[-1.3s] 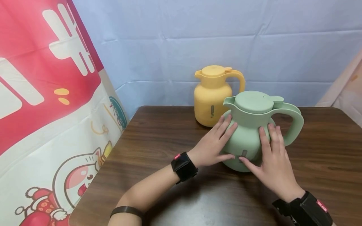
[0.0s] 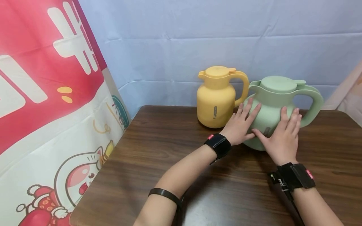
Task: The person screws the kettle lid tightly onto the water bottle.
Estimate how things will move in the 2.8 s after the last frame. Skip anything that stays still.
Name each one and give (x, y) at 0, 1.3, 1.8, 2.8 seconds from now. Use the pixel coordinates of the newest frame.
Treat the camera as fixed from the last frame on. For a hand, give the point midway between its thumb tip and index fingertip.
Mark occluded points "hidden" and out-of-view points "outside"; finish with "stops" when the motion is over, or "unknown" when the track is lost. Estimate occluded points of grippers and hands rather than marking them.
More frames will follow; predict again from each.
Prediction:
green thermos kettle: (271, 114) (274, 102) (275, 100) hidden
left hand: (262, 121) (272, 126) (272, 126) unknown
right hand: (273, 121) (281, 106) (281, 104) unknown

